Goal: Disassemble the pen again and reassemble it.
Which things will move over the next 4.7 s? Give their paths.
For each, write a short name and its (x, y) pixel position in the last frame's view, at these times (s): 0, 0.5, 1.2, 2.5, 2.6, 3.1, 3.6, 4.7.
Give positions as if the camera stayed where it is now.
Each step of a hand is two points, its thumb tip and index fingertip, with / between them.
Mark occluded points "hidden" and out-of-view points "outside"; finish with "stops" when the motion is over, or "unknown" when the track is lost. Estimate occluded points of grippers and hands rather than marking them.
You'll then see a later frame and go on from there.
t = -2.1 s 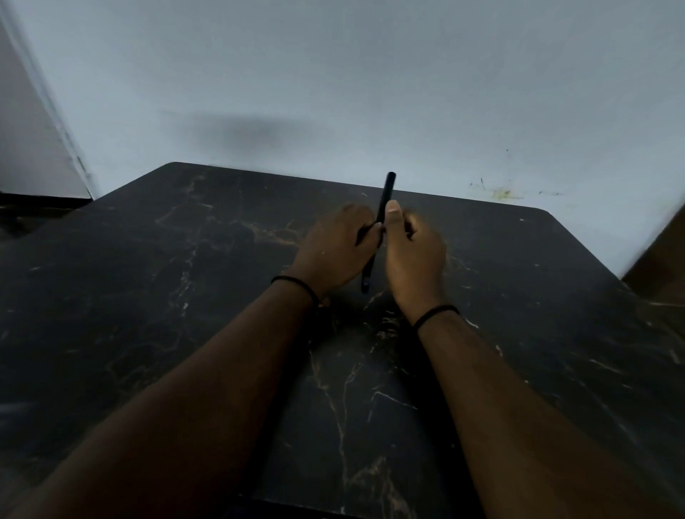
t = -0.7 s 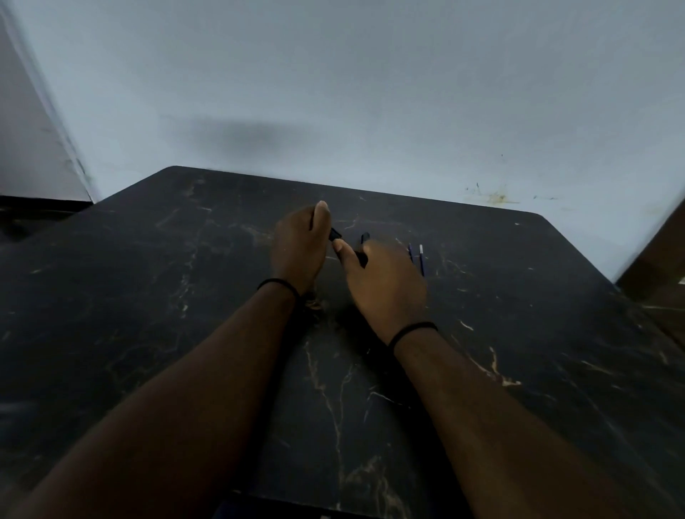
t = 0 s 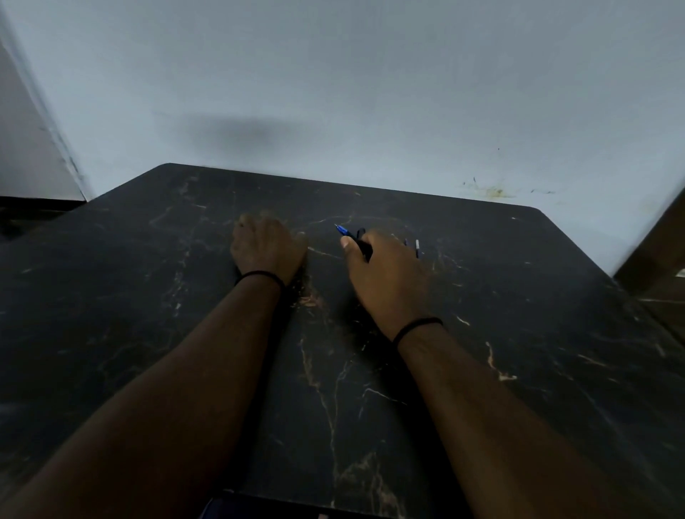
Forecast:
black pen barrel: (365, 249) (354, 227) (342, 228) (356, 244) (347, 236) (350, 240) stops
black pen grip with blue tip: (345, 232) (346, 210) (337, 216) stops
left hand: (296, 231)/(268, 233) (333, 198)/(354, 210) (330, 203)/(342, 213) (331, 207)/(339, 207) (330, 208)/(339, 207) (332, 208)/(339, 209) stops
right hand: (350, 235)/(363, 258) (355, 227)/(347, 254) (338, 230)/(334, 252) (337, 236)/(350, 231) (349, 227)/(339, 242) (356, 229)/(340, 247) (355, 231)/(340, 248) (345, 235)/(347, 239)

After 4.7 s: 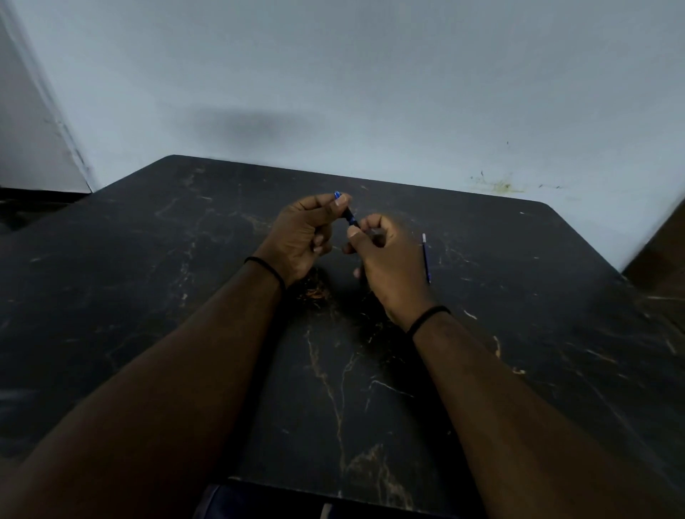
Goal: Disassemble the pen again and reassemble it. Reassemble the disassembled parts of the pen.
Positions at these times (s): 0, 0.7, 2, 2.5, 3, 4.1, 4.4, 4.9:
black pen barrel: (361, 231) hidden (384, 237) (396, 240) (387, 225) (364, 211) stops
black pen grip with blue tip: (345, 208) (346, 207) hidden hidden hidden (358, 256) stops
blue ink refill: hidden hidden (367, 210) (431, 183) (418, 184) (434, 212) stops
left hand: (343, 202)/(349, 205) (347, 204)/(350, 208) (337, 239)/(326, 232) (389, 238)/(392, 228) (380, 238)/(381, 236) (367, 221)/(354, 228) stops
right hand: (353, 227)/(354, 231) (351, 219)/(353, 226) (369, 218)/(370, 231) (416, 192)/(419, 199) (408, 192)/(409, 202) (456, 203)/(446, 190) (448, 203)/(444, 193) (451, 218)/(436, 198)

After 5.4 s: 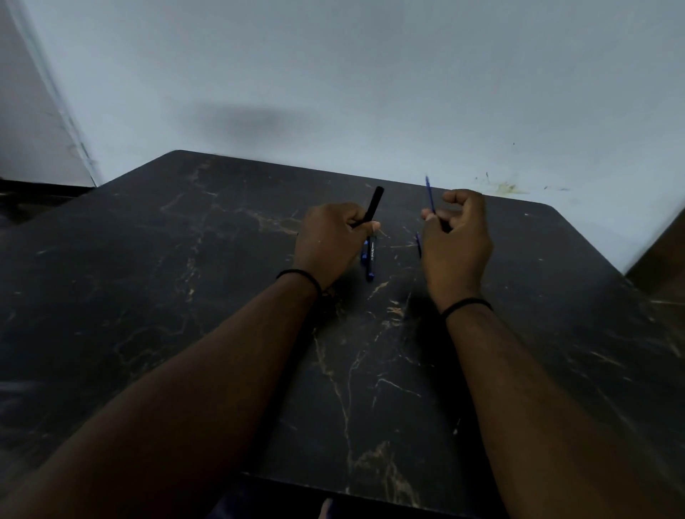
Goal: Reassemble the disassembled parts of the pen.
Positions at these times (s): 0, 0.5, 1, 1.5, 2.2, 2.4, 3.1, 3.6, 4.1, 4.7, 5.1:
blue ink refill: (433, 209) (427, 217) (412, 235) (419, 253) (419, 253) (419, 253) (419, 253) (419, 253) (419, 253) (419, 253) hidden
blue ink refill: (430, 241) (430, 241) (430, 241) (430, 241) (430, 241) (430, 241) (429, 245) (431, 243) (427, 246) (450, 202) (426, 191)
right hand: (432, 213)/(443, 200) (434, 218)/(432, 229) (413, 235)/(417, 256) (424, 228)/(435, 241) (418, 244)/(426, 251) (421, 248)/(428, 254) (435, 247)/(443, 258) (433, 244)/(440, 254) (431, 240)/(442, 255) (445, 214)/(455, 214) (417, 198)/(427, 184)

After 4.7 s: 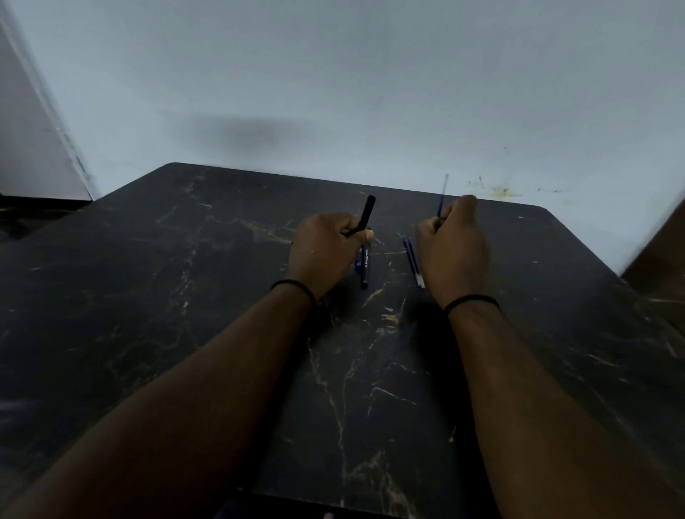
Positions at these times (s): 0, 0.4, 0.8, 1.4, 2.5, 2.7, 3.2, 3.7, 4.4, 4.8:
black pen barrel: (365, 217) (363, 217) (360, 215) (364, 225) (393, 234) (390, 238) (390, 238) (388, 241) (379, 247) (380, 246)
black pen grip with blue tip: (358, 262) (358, 262) (358, 262) (358, 262) (358, 262) (358, 262) (340, 261) (332, 241) (320, 210) (330, 209)
blue ink refill: (440, 209) (415, 198) (408, 199) (435, 188) (408, 185) (404, 188) (402, 189) (393, 191) (343, 229) (348, 226)
left hand: (369, 230)/(361, 234) (367, 231)/(360, 233) (363, 228)/(355, 238) (365, 231)/(364, 225) (314, 215)/(305, 239) (345, 224)/(320, 247) (334, 236)/(322, 245) (334, 209)/(337, 218) (306, 201)/(318, 203) (322, 201)/(330, 208)
right hand: (436, 220)/(447, 220) (408, 205)/(417, 191) (410, 206)/(401, 185) (426, 192)/(416, 196) (394, 210)/(396, 213) (391, 214)/(393, 216) (390, 214)/(393, 219) (385, 215)/(387, 222) (360, 238)/(360, 247) (361, 236)/(361, 242)

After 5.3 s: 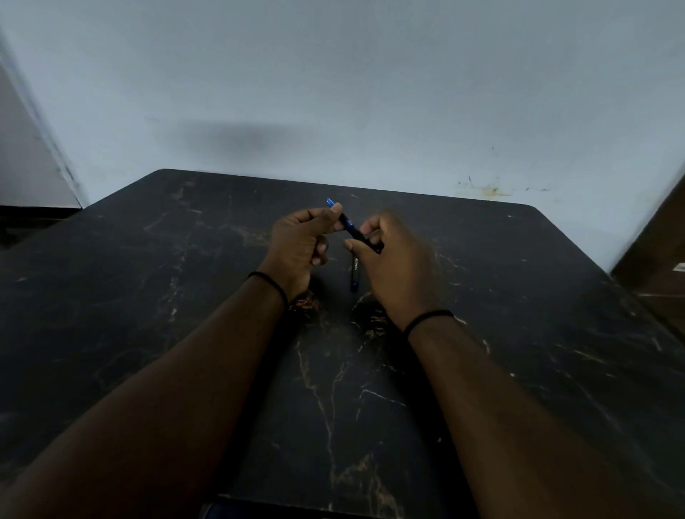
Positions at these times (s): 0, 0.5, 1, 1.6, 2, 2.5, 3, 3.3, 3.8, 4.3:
black pen grip with blue tip: (339, 214) (342, 218) (341, 218) (339, 217) (340, 218) (340, 217) (336, 220) (344, 209) (343, 211) (328, 223)
left hand: (335, 210)/(339, 218) (338, 217)/(344, 223) (337, 219)/(345, 221) (335, 218)/(344, 219) (336, 219)/(345, 220) (336, 219)/(346, 221) (329, 220)/(341, 222) (304, 191)/(309, 218) (291, 247)/(283, 257) (275, 210)/(284, 202)
right hand: (350, 241)/(363, 235) (352, 237)/(362, 237) (348, 244)/(365, 235) (361, 230)/(364, 256) (361, 230)/(367, 259) (353, 231)/(357, 250) (354, 237)/(346, 253) (359, 228)/(349, 251) (359, 229)/(353, 247) (343, 238)/(346, 257)

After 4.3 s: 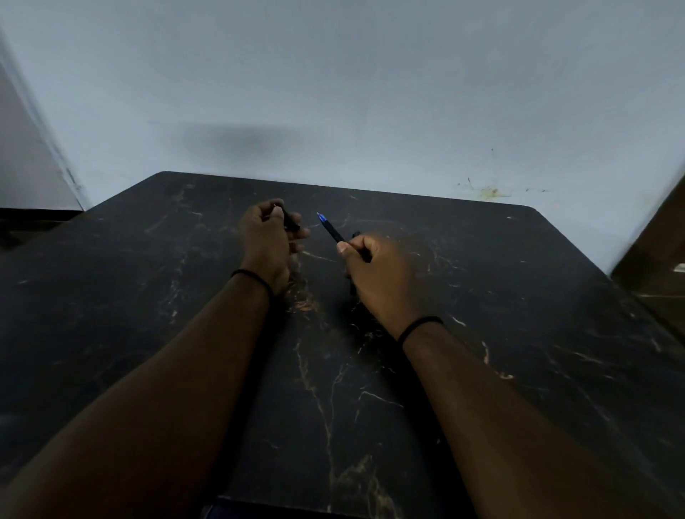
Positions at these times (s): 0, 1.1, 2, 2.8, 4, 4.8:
black pen barrel: (360, 251) (355, 256) (352, 252) (344, 248) (348, 264) (368, 262)
black pen cap: (288, 219) (302, 220) (316, 222) (317, 214) (340, 219) (368, 241)
left hand: (275, 213)/(284, 204) (286, 215)/(297, 209) (300, 216)/(313, 208) (309, 212)/(320, 202) (328, 217)/(330, 223) (342, 248)/(330, 265)
right hand: (342, 240)/(345, 259) (340, 248)/(346, 264) (339, 249)/(341, 245) (352, 235)/(333, 252) (343, 246)/(350, 257) (368, 249)/(379, 256)

